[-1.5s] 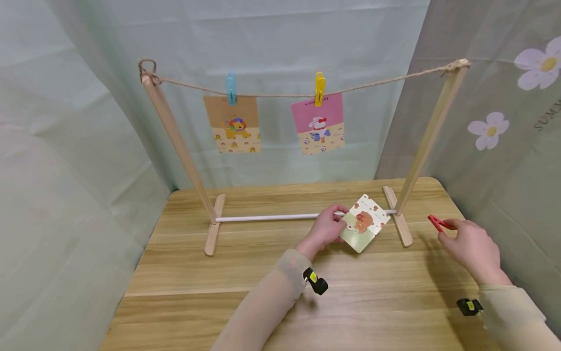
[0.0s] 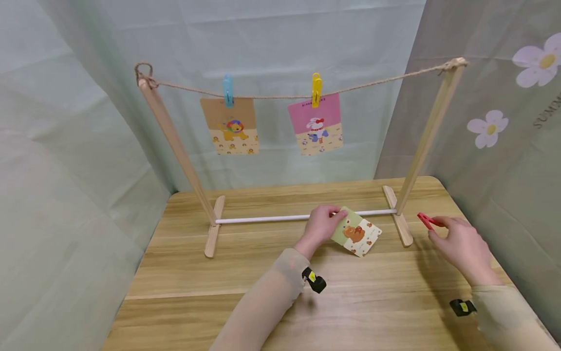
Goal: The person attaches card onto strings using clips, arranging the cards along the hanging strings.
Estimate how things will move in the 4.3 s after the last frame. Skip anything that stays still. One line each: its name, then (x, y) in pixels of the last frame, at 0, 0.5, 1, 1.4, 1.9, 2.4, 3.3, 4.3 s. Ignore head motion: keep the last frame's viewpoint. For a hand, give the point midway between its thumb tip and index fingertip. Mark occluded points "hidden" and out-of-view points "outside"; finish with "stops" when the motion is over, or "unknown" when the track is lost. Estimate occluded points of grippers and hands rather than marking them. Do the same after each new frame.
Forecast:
green and white bear card: (356, 232) (355, 232) (354, 247) (359, 242) (356, 230) (355, 231) (358, 228) (353, 220)
red clothespin: (427, 221) (425, 221) (424, 220) (423, 220) (421, 219) (422, 220) (421, 220) (425, 204)
right hand: (423, 227) (421, 226) (420, 227) (420, 225) (417, 226) (418, 226) (417, 226) (423, 209)

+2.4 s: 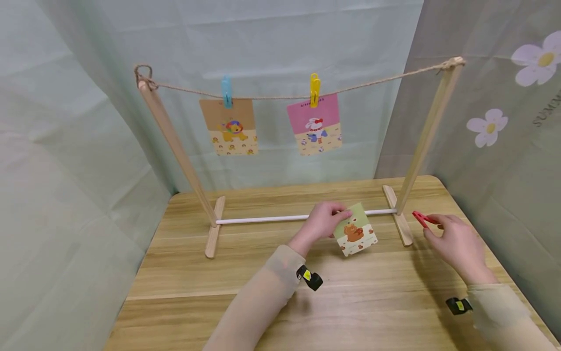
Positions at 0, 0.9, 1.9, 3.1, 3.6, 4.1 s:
green and white bear card: (355, 231) (358, 228) (353, 220) (374, 173) (379, 156) (381, 148)
red clothespin: (422, 219) (421, 219) (425, 203) (441, 133) (432, 109) (424, 98)
left hand: (343, 215) (338, 218) (340, 205) (350, 160) (352, 143) (355, 133)
right hand: (418, 225) (417, 225) (423, 208) (445, 135) (435, 109) (428, 89)

